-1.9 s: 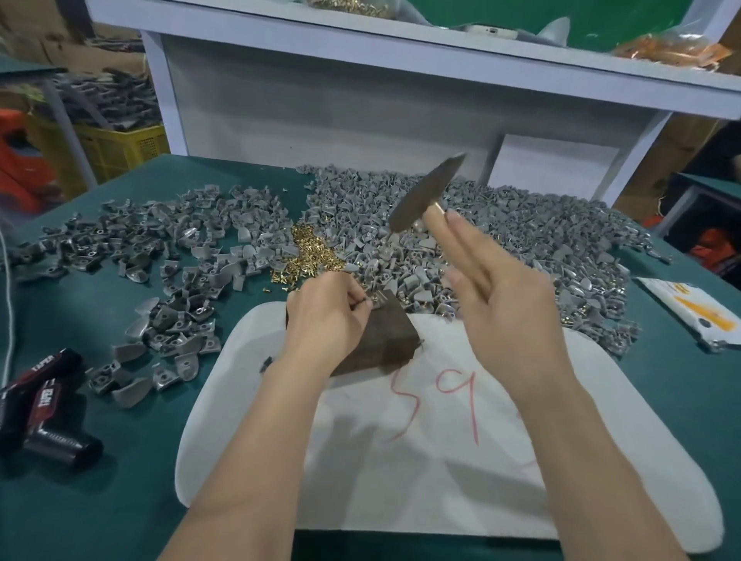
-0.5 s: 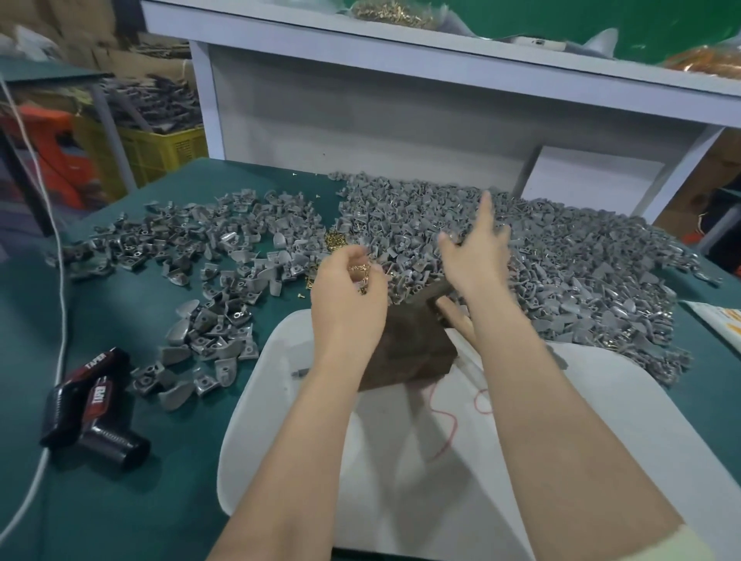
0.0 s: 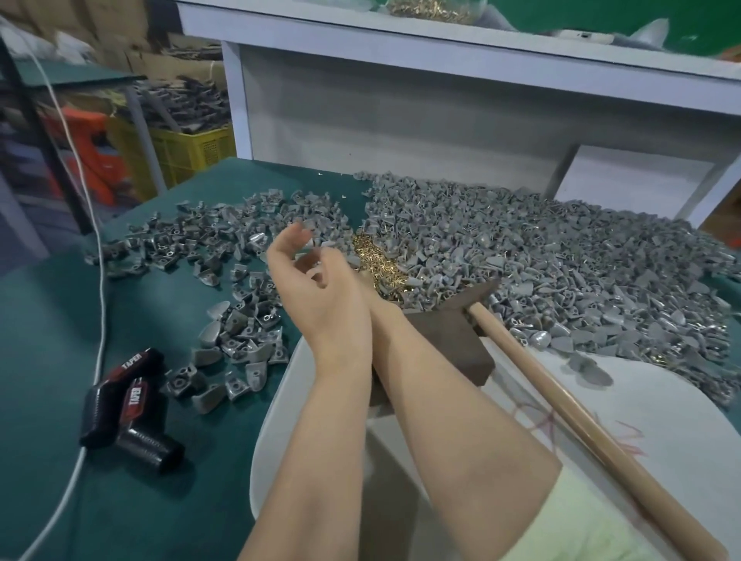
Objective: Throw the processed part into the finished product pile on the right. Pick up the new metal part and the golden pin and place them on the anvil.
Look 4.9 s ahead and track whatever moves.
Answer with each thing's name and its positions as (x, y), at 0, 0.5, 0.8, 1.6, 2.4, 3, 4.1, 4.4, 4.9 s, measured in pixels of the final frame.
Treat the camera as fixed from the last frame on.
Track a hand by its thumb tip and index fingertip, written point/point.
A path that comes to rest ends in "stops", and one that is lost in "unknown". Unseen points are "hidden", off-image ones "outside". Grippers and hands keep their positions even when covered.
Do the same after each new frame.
small gray metal part: hidden (427, 261) (341, 247) (405, 254) (450, 331) stops
left hand: (322, 253)/(303, 224) (429, 264)/(441, 249) (341, 248)/(328, 242) (406, 258)/(402, 244) (448, 321)/(448, 327) stops

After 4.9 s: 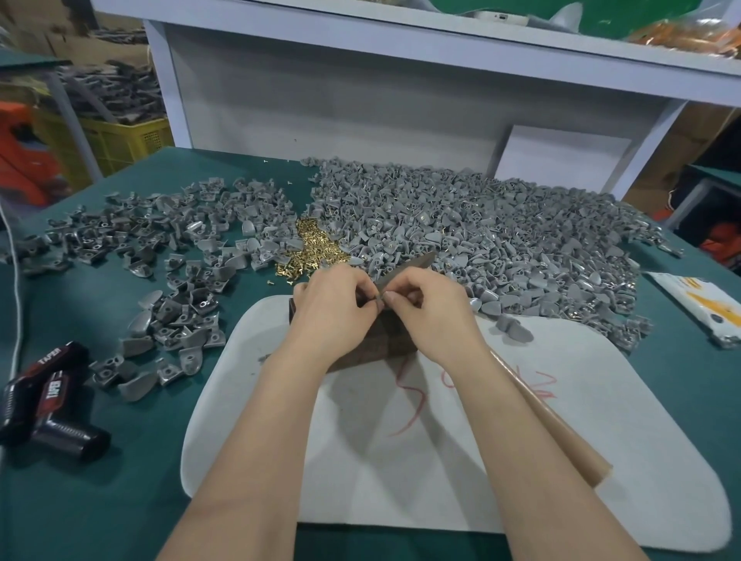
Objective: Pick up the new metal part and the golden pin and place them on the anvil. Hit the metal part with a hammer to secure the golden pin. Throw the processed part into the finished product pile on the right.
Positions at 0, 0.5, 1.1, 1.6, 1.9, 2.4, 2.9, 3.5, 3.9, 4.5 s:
hammer with wooden handle: (415, 265) (415, 265) (415, 265) (442, 256) (425, 278) (444, 218) (428, 278) (406, 276) stops
left hand: (382, 296)/(381, 301) (383, 296)/(380, 300) (383, 295)/(380, 300) (373, 290)/(374, 298) (369, 294)/(376, 299) (375, 294)/(376, 300) (373, 289)/(374, 297) (341, 245)/(332, 221) (272, 199)/(260, 167) (315, 231)/(319, 210)
right hand: (386, 294)/(383, 297) (386, 293)/(385, 299) (410, 277)/(406, 273) (458, 278)/(457, 265) (446, 303)/(425, 266) (467, 271)/(452, 222) (437, 285)/(436, 277) (425, 202)/(461, 169) unknown

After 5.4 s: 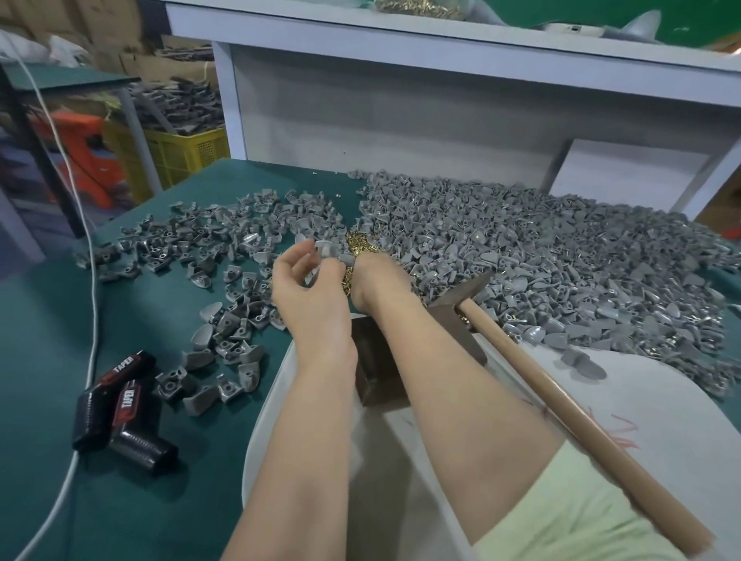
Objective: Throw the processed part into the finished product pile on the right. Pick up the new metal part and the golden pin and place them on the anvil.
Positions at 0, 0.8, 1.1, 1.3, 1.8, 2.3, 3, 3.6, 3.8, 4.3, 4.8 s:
small gray metal part: (328, 249) (436, 296) (436, 299) (449, 282) (444, 306) (446, 318) (437, 317) (448, 297) (449, 291) (438, 319) (437, 313)
tiny golden pin: hidden hidden hidden hidden hidden (459, 308) (440, 312) (450, 293) (450, 290) (441, 315) hidden
left hand: (332, 258)/(316, 243) (424, 296)/(429, 288) (431, 286)/(437, 286) (452, 282)/(445, 274) (437, 303)/(435, 304) (435, 312)/(434, 312) (433, 311)/(433, 313) (443, 299)/(451, 298) (443, 294)/(454, 299) (437, 320)/(439, 315) (437, 315)/(436, 314)
right hand: (363, 285)/(361, 274) (446, 292)/(440, 297) (437, 302)/(430, 311) (449, 289)/(443, 298) (490, 292)/(476, 278) (465, 298)/(463, 292) (444, 308)/(443, 311) (453, 300)/(452, 292) (451, 296)/(451, 285) (447, 310)/(441, 311) (448, 307)/(442, 299)

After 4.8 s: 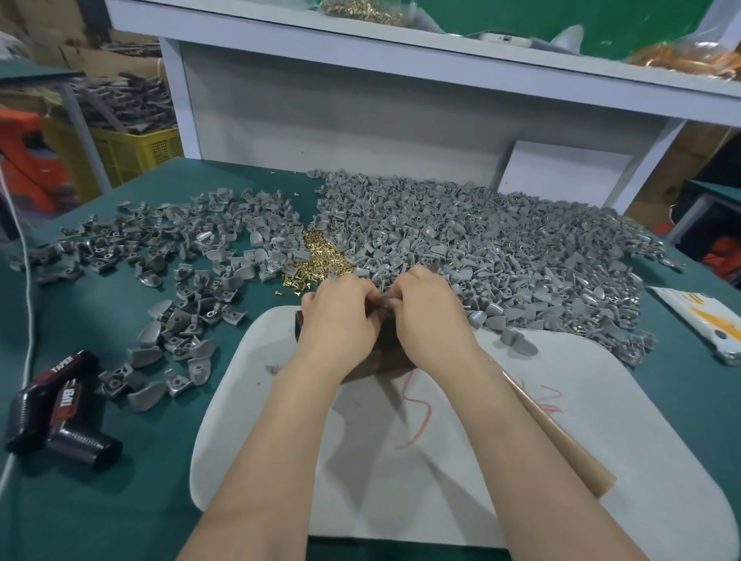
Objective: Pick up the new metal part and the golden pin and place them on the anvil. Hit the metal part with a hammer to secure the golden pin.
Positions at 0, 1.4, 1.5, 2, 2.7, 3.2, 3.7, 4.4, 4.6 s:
hammer with wooden handle: (515, 387) (430, 285) (425, 266) (390, 257) stops
right hand: (396, 295)/(390, 289) (443, 312)/(438, 288) (437, 302)/(409, 284) (384, 291)/(378, 295) (387, 294)/(382, 302) (385, 293)/(382, 294) (387, 296)/(381, 303) (390, 291)/(383, 270) (391, 292)/(385, 269)

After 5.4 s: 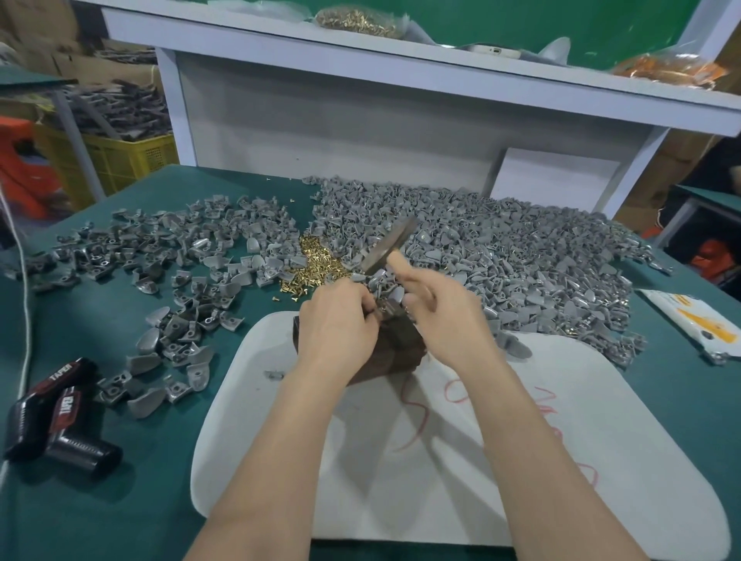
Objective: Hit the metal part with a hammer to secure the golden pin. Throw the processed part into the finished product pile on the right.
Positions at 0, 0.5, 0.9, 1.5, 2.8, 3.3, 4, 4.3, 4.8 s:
hammer with wooden handle: (399, 265) (421, 294) (418, 290) (420, 295) (408, 286) stops
small gray metal part: hidden hidden hidden hidden hidden (304, 234) (277, 236) (276, 245) (285, 244)
left hand: (373, 307)/(378, 313) (374, 308)/(377, 313) (376, 305)/(376, 314) (374, 307)/(375, 316) (293, 231)/(285, 208) (305, 244)/(299, 222) (272, 240)/(266, 242) (277, 250)/(268, 247) (286, 248)/(277, 245)
right hand: (409, 297)/(394, 272) (447, 320)/(424, 273) (446, 314)/(420, 271) (441, 327)/(419, 284) unknown

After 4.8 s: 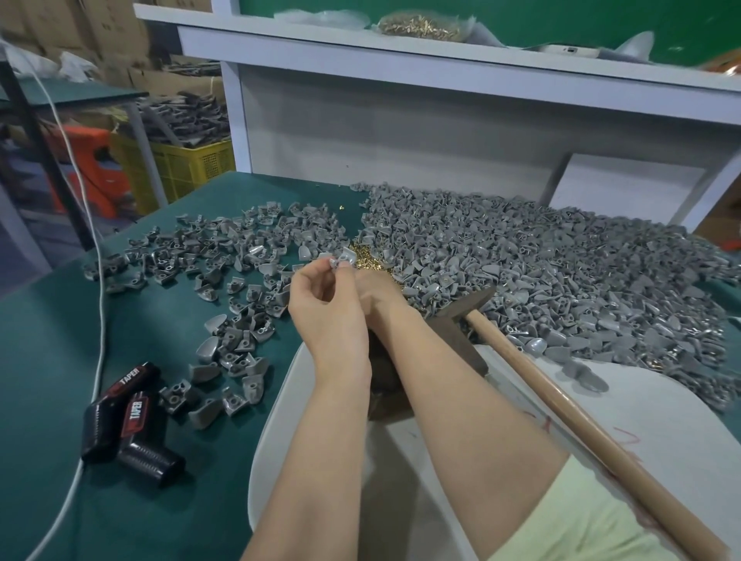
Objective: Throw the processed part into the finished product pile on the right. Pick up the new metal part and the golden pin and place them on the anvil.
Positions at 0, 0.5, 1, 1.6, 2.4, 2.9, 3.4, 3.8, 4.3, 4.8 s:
hammer with wooden handle: (482, 324) (482, 324) (482, 324) (482, 324) (482, 324) (482, 324) (482, 324) (482, 324) (482, 324) (499, 339)
small gray metal part: (344, 258) (345, 259) (453, 339) (440, 340) (442, 340) (450, 338) (441, 339) (440, 338) (440, 338) (444, 334)
left hand: (344, 262)/(336, 259) (345, 265)/(337, 258) (453, 331)/(446, 334) (436, 331)/(438, 332) (439, 332)/(438, 334) (439, 332)/(437, 338) (440, 333)/(438, 336) (441, 332)/(441, 336) (441, 332)/(440, 334) (435, 329)/(436, 336)
right hand: (342, 292)/(343, 297) (341, 288)/(344, 292) (476, 312)/(473, 308) (447, 329)/(445, 331) (447, 327)/(446, 331) (461, 320)/(448, 311) (447, 329)/(440, 330) (447, 324)/(442, 327) (449, 328)/(443, 331) (493, 352)/(506, 378)

